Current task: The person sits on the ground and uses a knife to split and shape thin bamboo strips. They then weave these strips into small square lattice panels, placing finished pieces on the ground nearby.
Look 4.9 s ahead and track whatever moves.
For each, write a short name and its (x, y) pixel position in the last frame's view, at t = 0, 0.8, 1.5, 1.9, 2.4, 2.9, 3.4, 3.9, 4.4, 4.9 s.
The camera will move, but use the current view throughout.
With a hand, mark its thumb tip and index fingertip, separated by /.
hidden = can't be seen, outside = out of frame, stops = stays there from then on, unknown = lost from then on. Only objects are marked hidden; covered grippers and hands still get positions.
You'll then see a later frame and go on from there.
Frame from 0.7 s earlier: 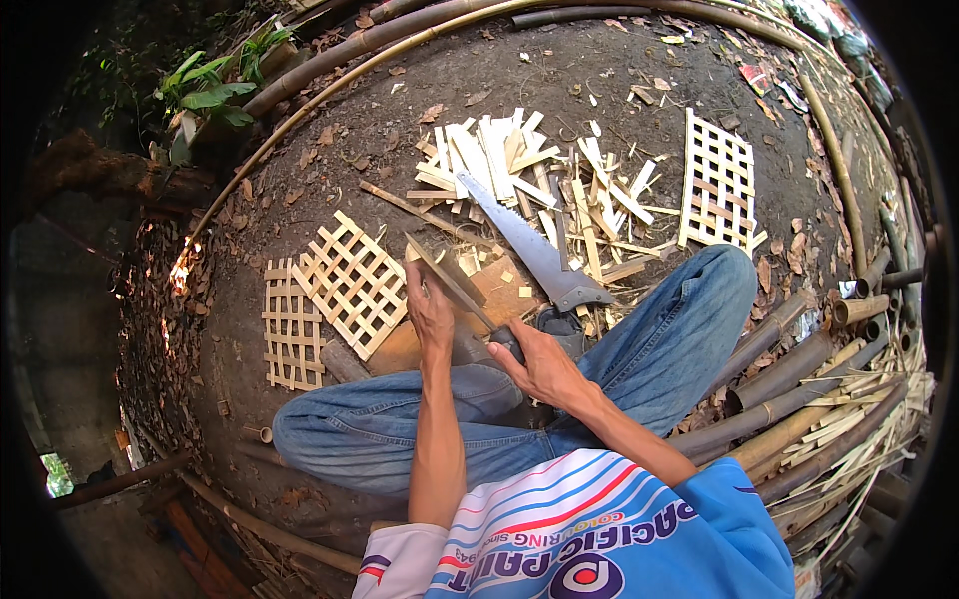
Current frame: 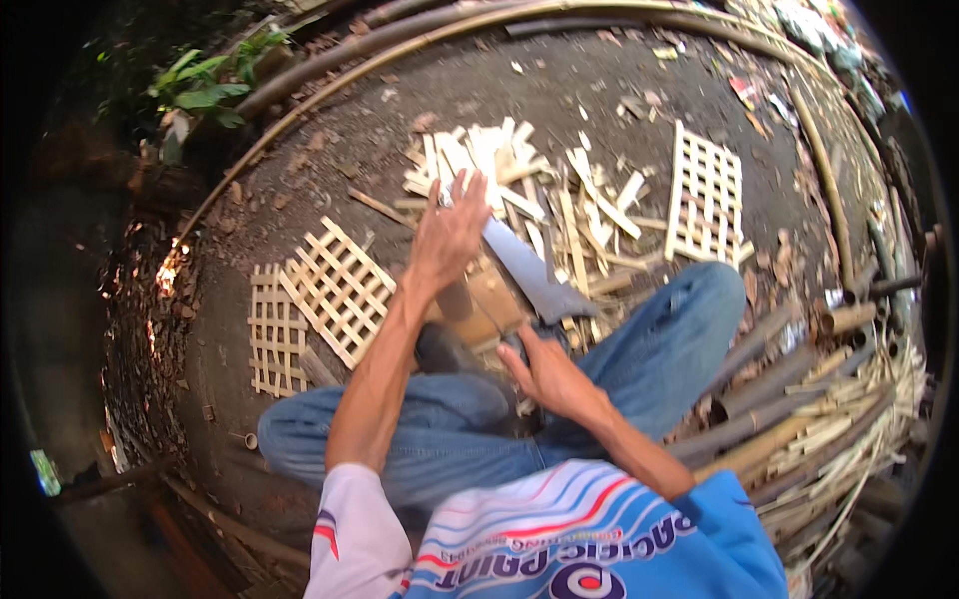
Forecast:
long knife with dark handle: (489, 319) (515, 298) (505, 306) (488, 287) (465, 295) (466, 295) (466, 296) (466, 296) (466, 296) (476, 307)
short brown bamboo section: (453, 298) (449, 290) (455, 281) stops
left hand: (480, 190)/(475, 162) (492, 218)/(491, 210) (436, 250)/(437, 252) (429, 256)/(439, 255) (430, 259)/(430, 252) (429, 264)/(421, 246) (431, 264)/(422, 242) (429, 263)/(415, 239) (430, 263)/(418, 245) (431, 203)/(430, 174)
right hand: (501, 345)/(513, 335) (523, 336)/(543, 326) (517, 338)/(538, 344) (509, 332)/(514, 339) (488, 339)/(504, 332) (487, 341)/(505, 336) (486, 342)/(506, 337) stops

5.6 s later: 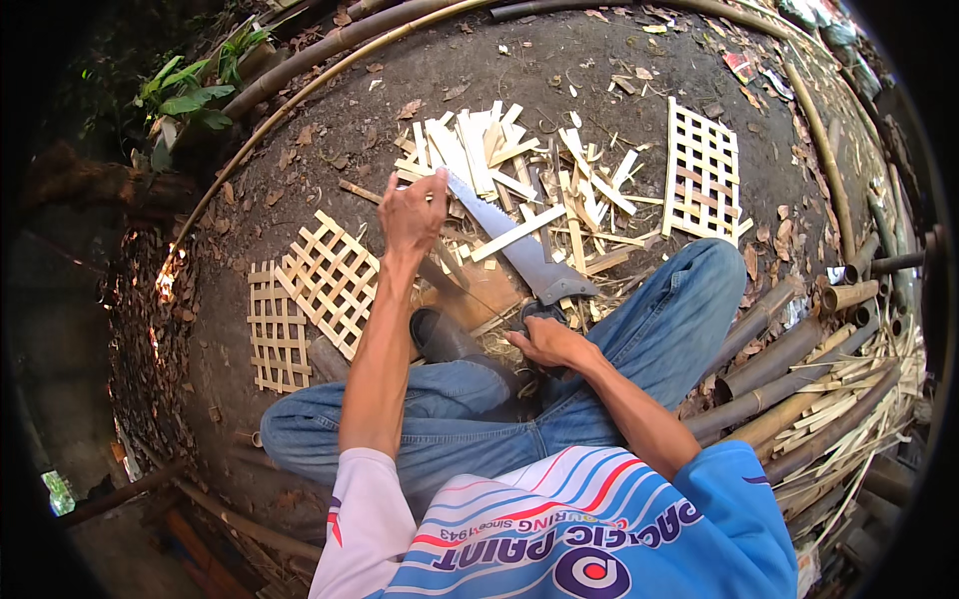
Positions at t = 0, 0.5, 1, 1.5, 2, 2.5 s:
long knife with dark handle: (482, 304) (500, 280) (475, 275) (473, 282) (469, 276) (462, 279)
pale split bamboo strip: (450, 259) (452, 230) stops
left hand: (443, 172)/(439, 182) (412, 238)/(409, 225) (421, 249)/(414, 236) (404, 250)/(410, 251) stops
right hand: (507, 335)/(531, 337) (518, 313)/(536, 326) (501, 316)/(509, 312) (498, 324)/(510, 325) (496, 324)/(505, 323) (483, 324)/(493, 315)

